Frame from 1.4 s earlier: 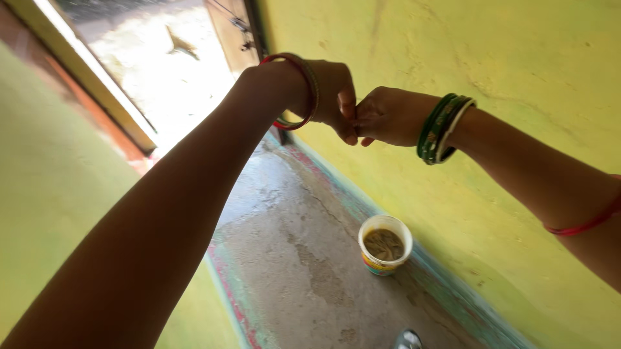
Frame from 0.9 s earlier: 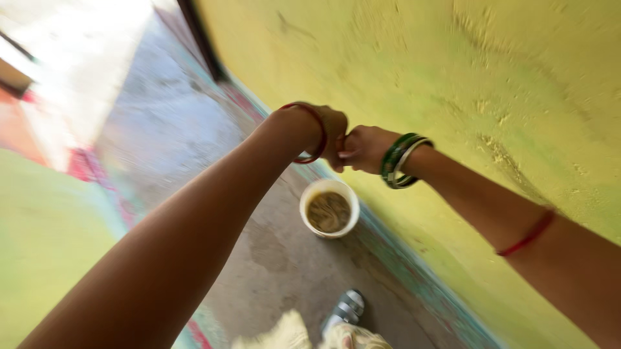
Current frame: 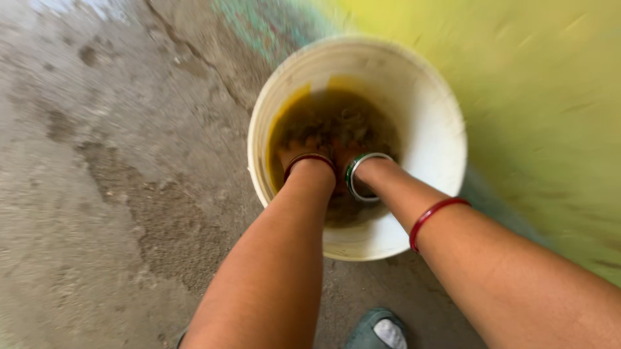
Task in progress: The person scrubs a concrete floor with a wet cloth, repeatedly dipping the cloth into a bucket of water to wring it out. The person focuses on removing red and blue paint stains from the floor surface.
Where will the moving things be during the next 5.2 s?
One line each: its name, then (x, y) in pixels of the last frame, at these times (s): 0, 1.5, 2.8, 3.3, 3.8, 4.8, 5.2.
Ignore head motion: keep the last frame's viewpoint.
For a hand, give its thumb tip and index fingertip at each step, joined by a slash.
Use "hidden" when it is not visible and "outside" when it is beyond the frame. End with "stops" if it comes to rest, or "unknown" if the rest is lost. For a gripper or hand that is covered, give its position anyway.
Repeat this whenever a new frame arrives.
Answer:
tan cleaning cloth: (333, 134) (395, 203) (482, 247) (492, 237) (480, 230) (470, 178) (475, 181)
left hand: (332, 160)/(328, 145) (391, 254)/(388, 242) (419, 159)/(456, 184) (407, 180)/(425, 189) (400, 157)/(374, 169) (486, 174)/(450, 143) (494, 183)/(445, 151)
right hand: (330, 157)/(325, 131) (411, 258)/(406, 243) (481, 250)/(499, 203) (521, 183)/(466, 178) (515, 163)/(430, 178) (455, 163)/(417, 159) (472, 168)/(432, 169)

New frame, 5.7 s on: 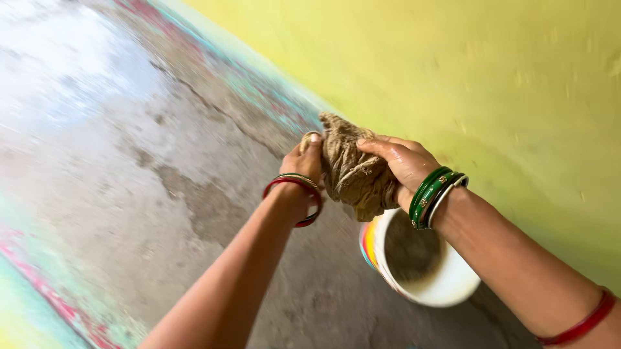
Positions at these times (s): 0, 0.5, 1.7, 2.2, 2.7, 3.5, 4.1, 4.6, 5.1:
tan cleaning cloth: (355, 168) (244, 127) (180, 118) (189, 114) (190, 122) (204, 103) (151, 77) (159, 74) (207, 115)
left hand: (317, 133)/(322, 140) (195, 58)/(206, 69) (177, 106)/(177, 95) (185, 111)/(189, 96) (198, 131)/(195, 111) (220, 122)/(214, 96) (163, 79)/(153, 63) (174, 78)/(169, 65) (240, 136)/(243, 120)
right hand: (364, 143)/(355, 143) (288, 83)/(286, 71) (194, 113)/(193, 99) (192, 116)/(198, 104) (204, 133)/(201, 117) (224, 120)/(222, 105) (161, 72)/(161, 65) (175, 67)/(192, 55) (246, 121)/(253, 110)

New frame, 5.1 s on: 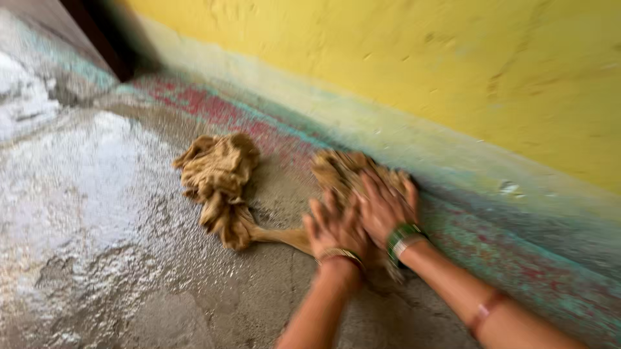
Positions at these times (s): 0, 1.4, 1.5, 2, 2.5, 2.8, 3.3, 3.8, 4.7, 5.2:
tan cleaning cloth: (296, 199) (303, 222) (289, 210) (290, 204) (269, 179) (285, 223) (263, 192) (243, 173) (252, 183) (253, 184)
left hand: (358, 222)/(352, 193) (281, 211)/(273, 175) (269, 200)/(255, 164) (288, 211)/(267, 179) (266, 162)/(250, 133) (273, 221)/(265, 180) (260, 189)/(239, 158) (233, 153)/(222, 123) (249, 183)/(230, 153) (247, 160)/(233, 140)
right hand: (362, 197)/(365, 173) (318, 235)/(302, 207) (296, 218)/(283, 191) (301, 215)/(286, 188) (287, 186)/(267, 156) (293, 234)/(280, 203) (273, 201)/(260, 173) (243, 175)/(236, 147) (259, 190)/(251, 164) (259, 189)/(256, 157)

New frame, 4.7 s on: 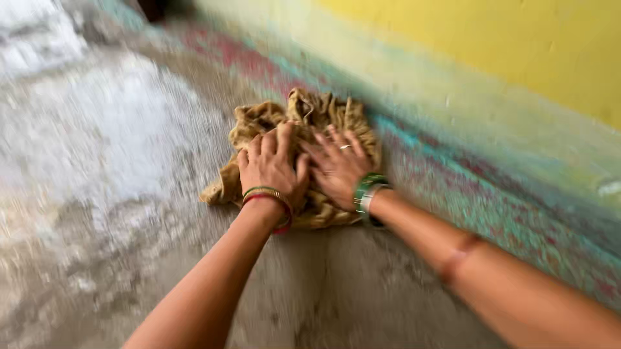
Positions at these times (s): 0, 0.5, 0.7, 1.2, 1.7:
tan cleaning cloth: (303, 160) (301, 161) (303, 163) (370, 233) (247, 195)
left hand: (301, 159)/(283, 123) (301, 134)/(286, 109) (304, 142)/(287, 112) (370, 239)/(365, 194) (228, 187)/(213, 153)
right hand: (309, 169)/(302, 139) (306, 167)/(305, 132) (304, 174)/(307, 141) (382, 254)/(378, 214) (241, 210)/(238, 175)

